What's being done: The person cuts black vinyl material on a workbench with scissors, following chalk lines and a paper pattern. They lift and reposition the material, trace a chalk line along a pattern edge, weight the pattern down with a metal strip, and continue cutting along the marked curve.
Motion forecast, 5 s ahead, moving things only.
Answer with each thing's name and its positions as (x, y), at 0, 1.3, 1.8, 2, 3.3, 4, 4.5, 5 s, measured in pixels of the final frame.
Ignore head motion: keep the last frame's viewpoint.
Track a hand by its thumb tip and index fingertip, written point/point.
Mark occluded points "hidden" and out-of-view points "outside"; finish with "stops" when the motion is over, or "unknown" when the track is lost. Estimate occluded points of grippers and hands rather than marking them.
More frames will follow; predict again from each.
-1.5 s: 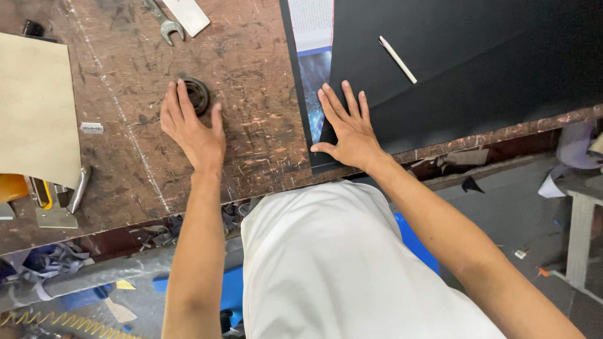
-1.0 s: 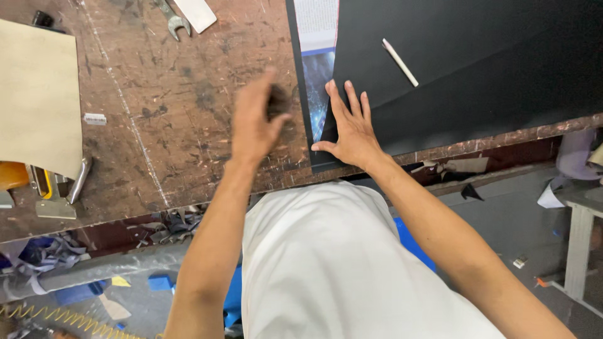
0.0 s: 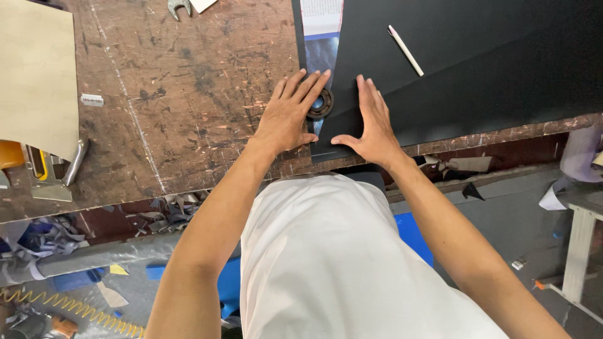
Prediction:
flat silver metal plate: (202, 4) (202, 4) (202, 4) (202, 4) (202, 4) (202, 4) outside outside
left hand: (314, 145)/(326, 73) (329, 47)/outside (334, 44)/outside (337, 47)/outside (338, 51)/outside outside outside outside
right hand: (330, 144)/(361, 78) (345, 96)/(357, 62) (335, 33)/outside (337, 25)/outside (336, 32)/outside outside outside outside

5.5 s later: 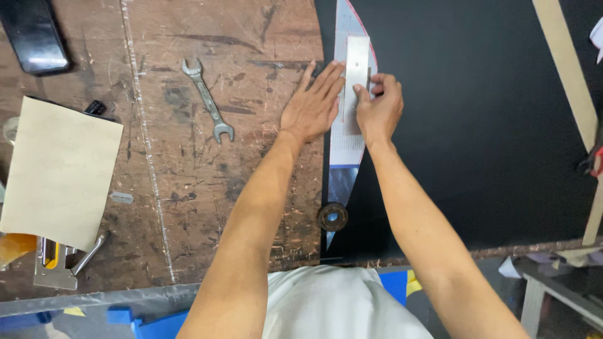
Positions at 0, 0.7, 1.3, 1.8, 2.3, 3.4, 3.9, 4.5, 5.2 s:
white marking pencil: hidden (410, 177) outside outside outside hidden (345, 195) (318, 175) (314, 177)
shorter tan cardboard strip: (595, 207) (595, 207) (595, 207) outside outside outside (323, 118) (314, 80) (314, 89)
left hand: (344, 97)/(348, 70) (300, 210)/(299, 194) (302, 224)/(303, 210) (319, 242)/(318, 227) (288, 247)/(284, 234) (301, 225)/(298, 207) (318, 106)/(301, 65) (321, 77)/(316, 6) (311, 108)/(320, 12)
right hand: (354, 81)/(372, 71) (402, 179)/(407, 171) (570, 176)/outside (562, 183)/(589, 181) (568, 185)/(587, 186) (594, 188)/(589, 191) (312, 178)/(324, 159) (300, 171)/(321, 154) (295, 174)/(317, 154)

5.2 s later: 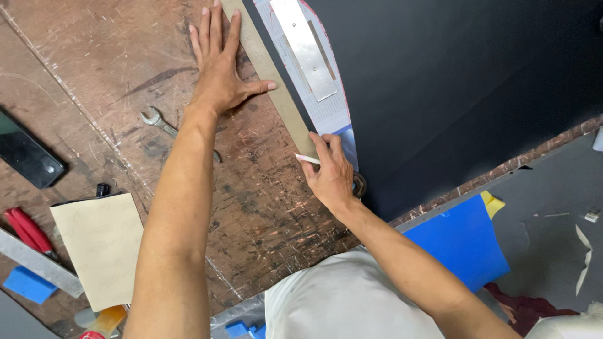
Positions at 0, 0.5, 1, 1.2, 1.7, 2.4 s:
white marking pencil: (311, 160) (381, 121) (339, 112) (312, 83) (281, 49) (307, 87)
left hand: (283, 93)/outside (279, 94)/(238, 4) (282, 93)/(243, 4) (285, 97)/(244, 6) (290, 101)/(248, 9) (291, 100)/(250, 9)
right hand: (302, 161)/(312, 133) (379, 139)/(390, 114) (348, 124)/(342, 107) (324, 101)/(317, 80) (299, 68)/(282, 38) (321, 94)/(307, 78)

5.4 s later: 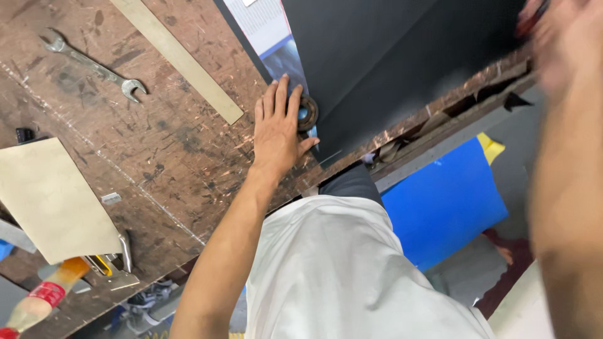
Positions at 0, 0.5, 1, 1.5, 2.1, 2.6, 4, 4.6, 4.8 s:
scissors with red and black handles: (533, 17) (336, 216) (321, 207) stops
left hand: (315, 145)/(298, 86) (312, 137)/(307, 80) (313, 133)/(296, 84) (316, 133)/(298, 81) (316, 135)/(301, 81) (317, 135)/(296, 67) (315, 135)/(298, 67) (321, 129)/(298, 67) (319, 131)/(298, 67)
right hand: outside (333, 250)/(331, 240) (303, 234)/(310, 223) (303, 228)/(313, 218) stops

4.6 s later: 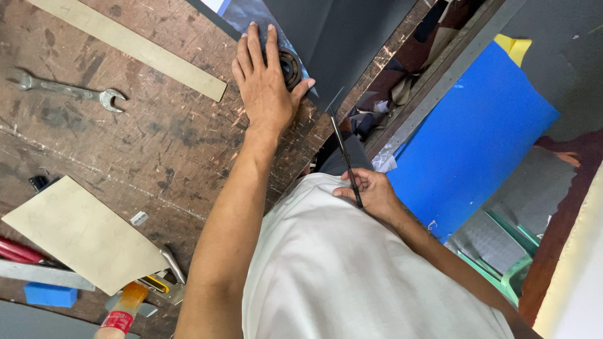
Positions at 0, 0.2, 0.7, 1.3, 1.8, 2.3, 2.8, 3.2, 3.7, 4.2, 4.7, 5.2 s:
scissors with red and black handles: (348, 163) (348, 163) (347, 164) (345, 164) (345, 163) (344, 162) (344, 158) (343, 160) (343, 159) (343, 155) (345, 152) (346, 148)
left hand: (316, 82)/(268, 21) (316, 85)/(268, 22) (313, 93)/(269, 25) (314, 92)/(267, 23) (315, 92)/(268, 23) (314, 92)/(267, 23) (314, 93)/(267, 24) (311, 94)/(267, 27) (311, 94)/(267, 28) (312, 95)/(267, 28) (313, 95)/(268, 29) (313, 97)/(281, 37)

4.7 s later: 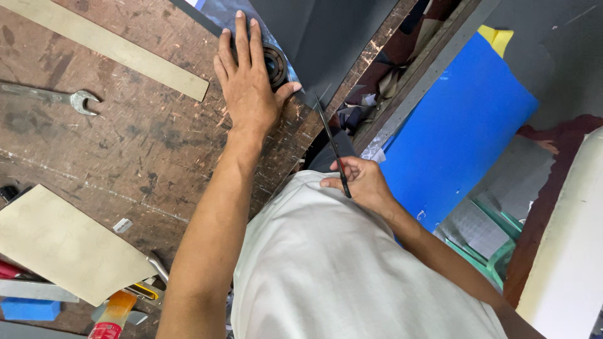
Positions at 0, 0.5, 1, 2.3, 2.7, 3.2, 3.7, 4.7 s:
scissors with red and black handles: (334, 149) (335, 145) (335, 139) (326, 103) (324, 98) (322, 89) (316, 78) (296, 45)
left hand: (301, 91)/(251, 23) (300, 93)/(264, 32) (302, 92)/(264, 50) (304, 91)/(267, 52) (306, 92)/(269, 51) (307, 93)/(270, 53) (307, 97)/(273, 57) (307, 104)/(278, 62)
right hand: (323, 184)/(334, 174) (325, 181)/(336, 172) (327, 176)/(337, 168) (320, 144)/(329, 134) (319, 138)/(326, 128) (318, 131)/(327, 120) (313, 121)/(322, 111) (297, 90)/(305, 81)

